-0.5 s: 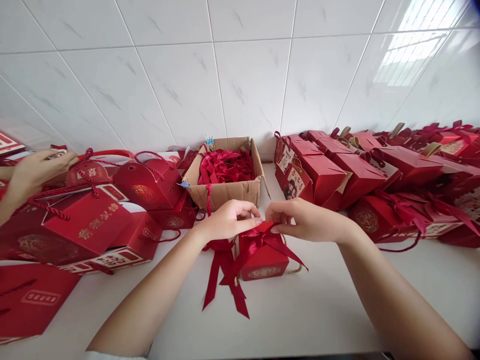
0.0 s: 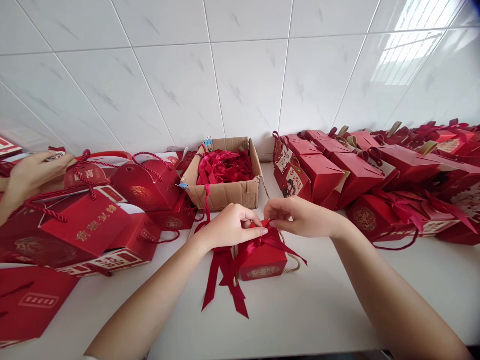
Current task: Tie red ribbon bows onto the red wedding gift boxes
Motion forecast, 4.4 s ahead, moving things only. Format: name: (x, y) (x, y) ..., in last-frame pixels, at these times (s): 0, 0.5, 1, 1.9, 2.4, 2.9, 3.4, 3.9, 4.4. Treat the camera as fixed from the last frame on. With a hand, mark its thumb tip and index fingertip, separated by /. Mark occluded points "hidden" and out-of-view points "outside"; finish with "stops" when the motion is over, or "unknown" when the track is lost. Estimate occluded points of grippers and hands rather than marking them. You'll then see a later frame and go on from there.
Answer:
small red gift box with gold rope handles: (262, 255) (261, 256) (261, 255) (262, 254) (260, 254) (256, 257) (254, 264) (254, 260) (256, 245)
red satin ribbon bow: (263, 237) (263, 239) (266, 237) (267, 234) (263, 234) (264, 240) (256, 238) (254, 241) (252, 236)
left hand: (268, 232)/(262, 235) (266, 238)/(259, 242) (266, 240)/(260, 242) (269, 240)/(256, 237) (268, 236)/(259, 238) (270, 225)/(260, 238) (257, 200)/(262, 223) (265, 229)/(259, 235) (264, 243)/(258, 241)
right hand: (275, 225)/(270, 226) (280, 223)/(278, 223) (285, 224)/(284, 221) (292, 255)/(310, 262) (285, 287)/(294, 302) (272, 273)/(296, 275) (250, 241)/(241, 244) (259, 256)/(269, 264) (253, 280)/(263, 289)

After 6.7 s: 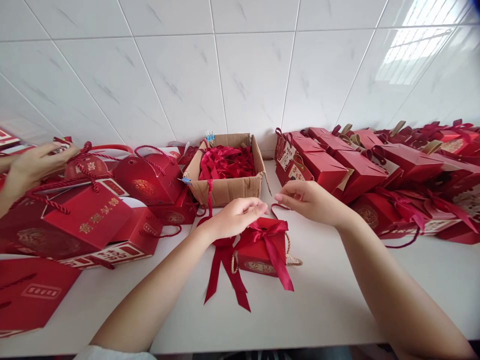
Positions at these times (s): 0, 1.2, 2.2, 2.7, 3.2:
left hand: (269, 207)/(267, 218) (262, 197)/(255, 202) (259, 199)/(254, 211) (227, 238)/(233, 240) (237, 248)/(226, 247)
right hand: (275, 200)/(286, 211) (263, 233)/(271, 241) (278, 211)/(275, 219) (303, 248)/(278, 212) (278, 285)/(278, 216)

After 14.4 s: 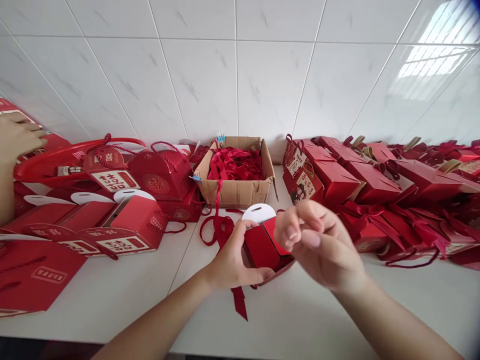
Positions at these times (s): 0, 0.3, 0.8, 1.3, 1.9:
red gift box with white-lined flaps and candy inside: (266, 246) (279, 262) (285, 287) (287, 283) (288, 283)
left hand: (273, 276)/(260, 231) (274, 313)/(262, 252) (273, 347)/(264, 259) (275, 341)/(265, 259) (276, 336)/(265, 264)
right hand: (299, 240)/(319, 242) (291, 238)/(301, 236) (290, 269)/(299, 281) (309, 260)/(311, 269) (318, 265)/(326, 274)

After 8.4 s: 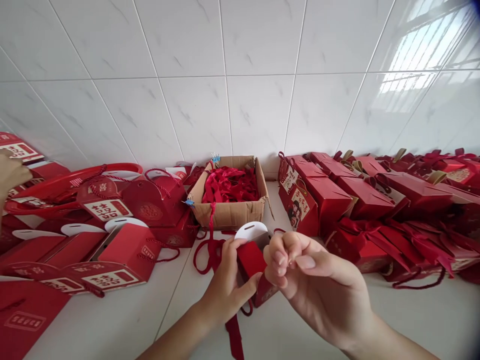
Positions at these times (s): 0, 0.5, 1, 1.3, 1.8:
right hand: (303, 264)/(309, 270) (288, 256)/(297, 265) (311, 241)/(308, 260) (304, 239)/(302, 257) (297, 247)/(299, 255)

